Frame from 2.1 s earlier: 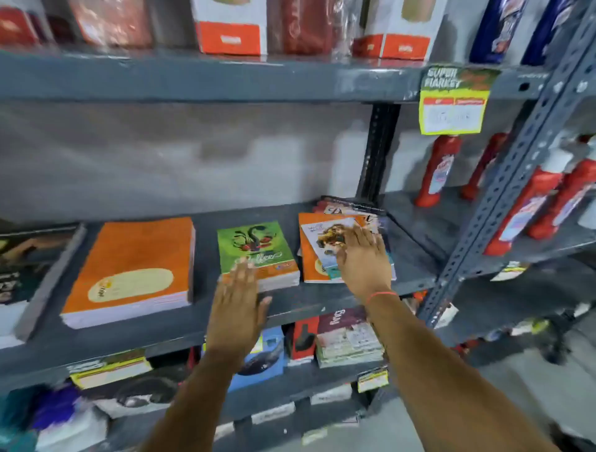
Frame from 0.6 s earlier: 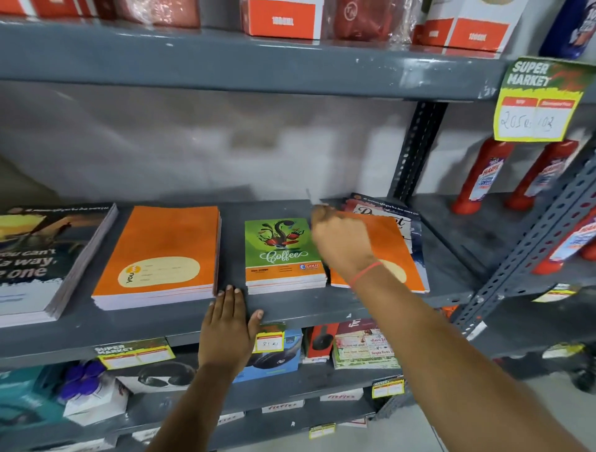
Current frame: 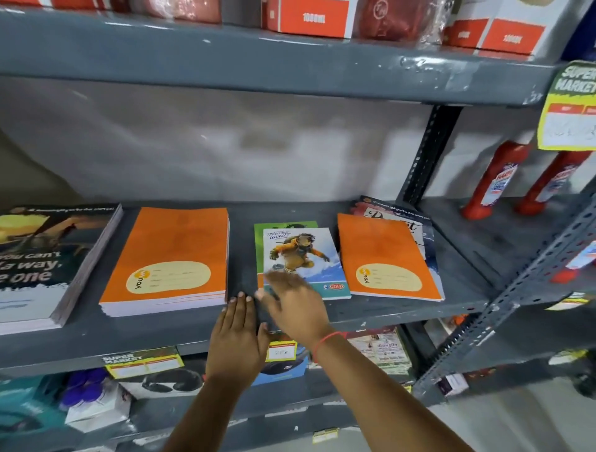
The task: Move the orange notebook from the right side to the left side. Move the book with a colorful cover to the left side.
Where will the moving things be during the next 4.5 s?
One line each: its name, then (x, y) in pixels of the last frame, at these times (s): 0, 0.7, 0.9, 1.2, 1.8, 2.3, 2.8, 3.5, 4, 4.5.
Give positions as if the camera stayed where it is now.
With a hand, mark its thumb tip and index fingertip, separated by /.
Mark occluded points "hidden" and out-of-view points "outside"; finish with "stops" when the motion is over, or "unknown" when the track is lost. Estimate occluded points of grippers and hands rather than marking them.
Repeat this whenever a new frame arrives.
orange notebook: (384, 255) (408, 249) (410, 251) (430, 250) (302, 204) (165, 254) (155, 255) (170, 259) stops
colorful "Present is a gift" book: (402, 226) (402, 226) (402, 226) (402, 226) (402, 226) (402, 226) (402, 226) (392, 247) (397, 237) (252, 214)
left hand: (262, 313)/(248, 324) (366, 272)/(362, 262) (367, 276)/(356, 255) (389, 282)/(372, 258) (251, 236)/(257, 232) (113, 282)/(110, 273) (230, 234)/(214, 215) (361, 258)/(343, 244) (367, 239)/(363, 240) (182, 243)/(183, 240)
right hand: (261, 289)/(264, 272) (410, 286)/(431, 281) (418, 287)/(430, 284) (446, 275)/(451, 273) (338, 233)/(344, 227) (190, 285)/(215, 285) (300, 223)/(308, 237) (414, 272)/(429, 274) (435, 260)/(441, 259) (281, 238)/(296, 238)

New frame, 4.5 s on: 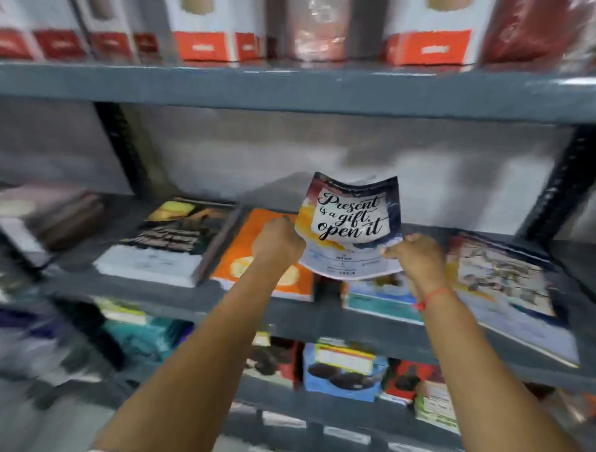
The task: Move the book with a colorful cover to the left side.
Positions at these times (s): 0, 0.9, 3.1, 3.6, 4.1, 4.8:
colorful "Present is a gift" book: (350, 225) (199, 241) (181, 229) (181, 229) (181, 229) hidden
colorful "Present is a gift" book: (508, 289) (508, 289) (542, 286) (340, 225) (147, 225) (152, 235)
left hand: (292, 238)/(292, 236) (111, 252)/(103, 262) (473, 287)/(484, 284) unknown
right hand: (378, 251)/(394, 252) (177, 264)/(208, 253) (595, 330)/outside (386, 248)/(391, 253) (193, 248)/(192, 255) (176, 259)/(206, 249)

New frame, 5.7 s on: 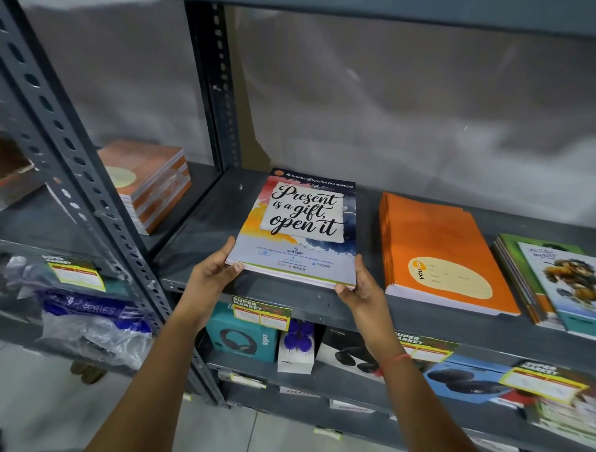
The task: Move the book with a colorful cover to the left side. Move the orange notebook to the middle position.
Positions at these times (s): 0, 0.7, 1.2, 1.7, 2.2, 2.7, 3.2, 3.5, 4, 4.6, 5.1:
left hand: (240, 269)/(236, 242) (239, 264)/(234, 243) (242, 255)/(237, 236) (238, 259)/(235, 238) (235, 258)/(233, 239) (235, 258)/(229, 243) (409, 277)/(390, 253) (405, 282)/(393, 257) (404, 287)/(409, 265) (401, 281)/(390, 262) (398, 281)/(390, 263)
right hand: (335, 286)/(354, 253) (337, 282)/(353, 255) (339, 274)/(354, 253) (338, 276)/(353, 254) (340, 274)/(353, 254) (353, 281)/(365, 256) (510, 292)/(517, 274) (501, 311)/(509, 278) (503, 305)/(508, 278) (504, 300)/(506, 280) (502, 301)/(505, 281)

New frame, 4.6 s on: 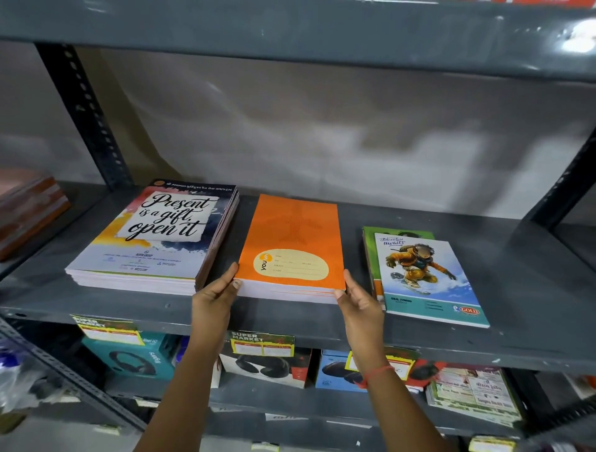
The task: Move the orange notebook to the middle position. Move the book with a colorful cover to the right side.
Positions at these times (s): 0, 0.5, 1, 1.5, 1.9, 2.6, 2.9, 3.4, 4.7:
small notebook with snowboarding monkey cover: (426, 276) (426, 276) (426, 276) (426, 276) (426, 276) (403, 271) (400, 271) (398, 266) (402, 265)
left hand: (239, 281)/(236, 264) (240, 281)/(236, 265) (237, 285)/(234, 264) (237, 285)/(237, 267) (233, 285)/(231, 266) (396, 298)/(377, 273) (390, 310)/(377, 276) (387, 302)/(373, 278) (378, 301)/(371, 281)
right hand: (334, 289)/(343, 269) (334, 289)/(343, 271) (335, 294)/(343, 274) (336, 298)/(343, 277) (333, 295)/(340, 274) (455, 300)/(460, 277) (458, 320)/(460, 283) (453, 312)/(456, 287) (459, 312)/(463, 288)

